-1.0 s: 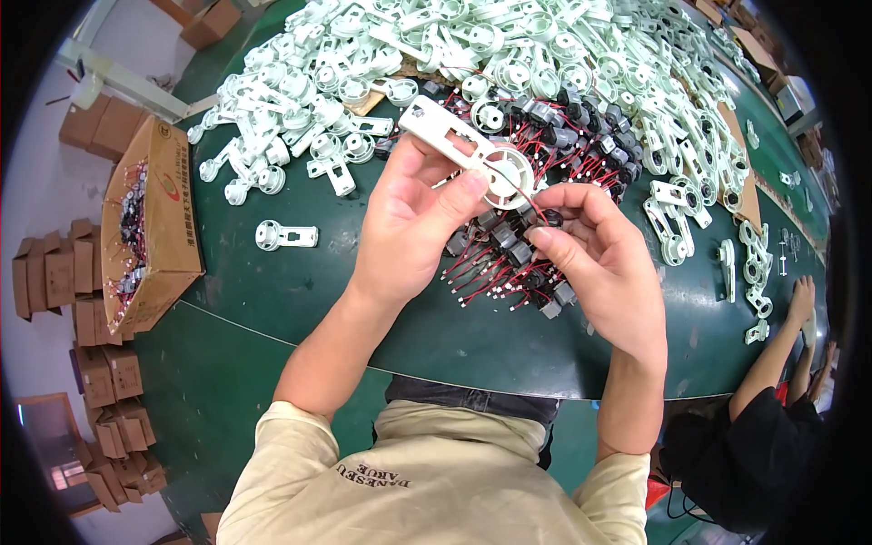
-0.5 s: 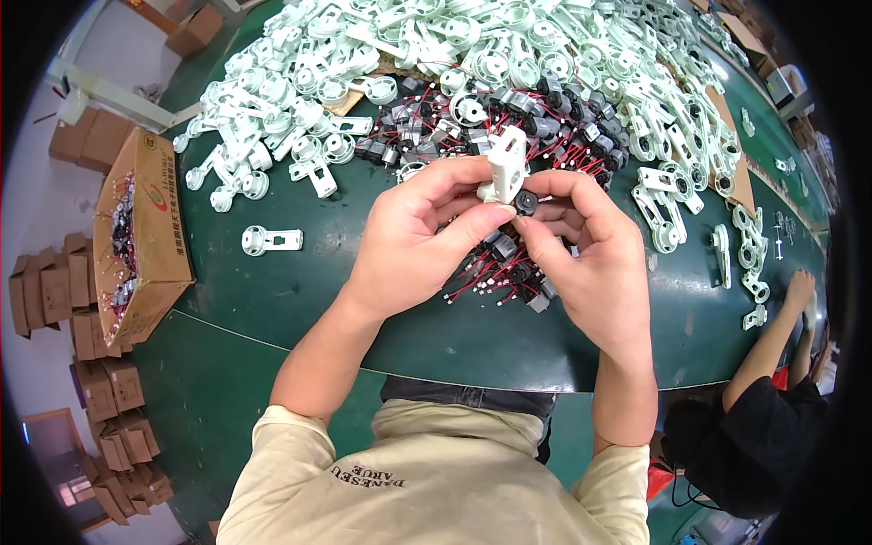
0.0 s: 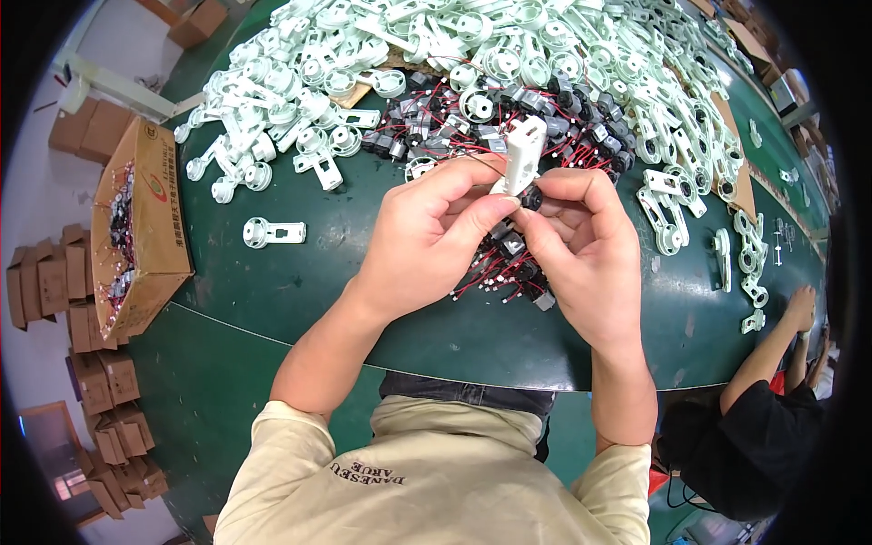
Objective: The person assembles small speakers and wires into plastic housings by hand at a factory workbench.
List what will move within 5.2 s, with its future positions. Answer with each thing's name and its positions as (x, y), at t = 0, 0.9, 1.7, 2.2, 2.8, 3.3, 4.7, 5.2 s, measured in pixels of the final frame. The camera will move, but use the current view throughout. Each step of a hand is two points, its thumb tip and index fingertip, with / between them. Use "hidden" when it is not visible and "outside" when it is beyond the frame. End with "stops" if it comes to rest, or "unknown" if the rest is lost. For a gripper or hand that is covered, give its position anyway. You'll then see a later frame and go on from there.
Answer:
pale green plastic housing: (520, 158) (462, 149) (518, 143) (538, 163) (526, 161) hidden hidden hidden
pale green plastic housing: (274, 233) (274, 233) (274, 233) (274, 233) (274, 233) (274, 236) (510, 135) (521, 155)
small black speaker with wires: hidden hidden hidden hidden hidden hidden (604, 205) (585, 218)
left hand: (502, 202)/(505, 181) (493, 207)/(499, 156) (509, 207)/(503, 160) (522, 222)/(514, 183) (525, 228)/(500, 196) (272, 258)/(265, 221) (490, 156)/(520, 138) (509, 176)/(516, 153)
right hand: (522, 216)/(540, 190) (514, 217)/(525, 193) (538, 193)/(542, 162) (545, 196)/(541, 176) (524, 210)/(530, 184) (532, 247)/(536, 202) (566, 177)/(563, 161) (550, 192)/(565, 192)

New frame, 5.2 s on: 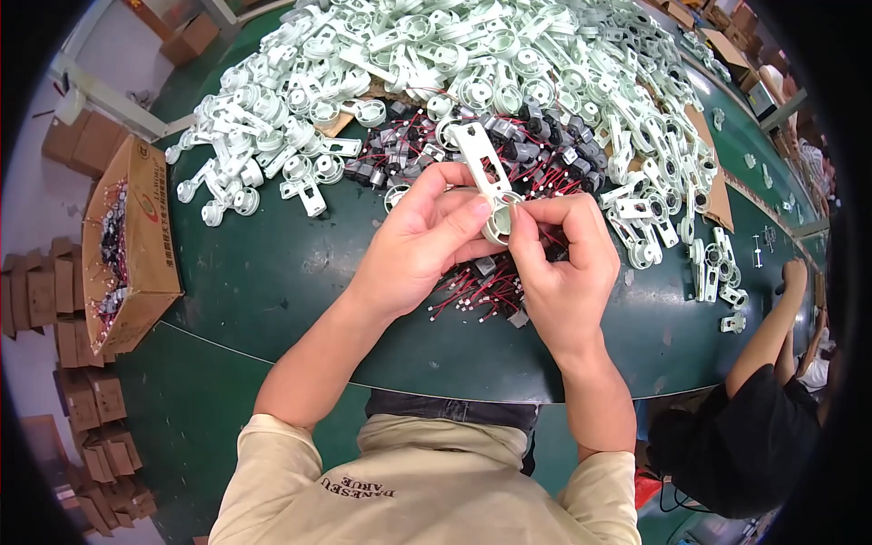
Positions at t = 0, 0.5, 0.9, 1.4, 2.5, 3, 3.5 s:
pale green plastic housing: (489, 181) (486, 180) (486, 179) (489, 184) (436, 157) (488, 176) (496, 167)
small black speaker with wires: (552, 237) (554, 235) (559, 235) (560, 233) (543, 227) (517, 214) (507, 212)
left hand: (479, 201)/(487, 178) (492, 209)/(494, 184) (490, 216)/(493, 176) (500, 221)/(498, 179) (449, 176)/(444, 149) (486, 216)/(484, 169) (489, 218)/(496, 195)
right hand: (519, 214)/(533, 214) (515, 217)/(528, 217) (518, 210)/(519, 214) (520, 211)/(523, 203) (518, 238)/(526, 206) (515, 230)/(526, 199) (507, 230)/(522, 201)

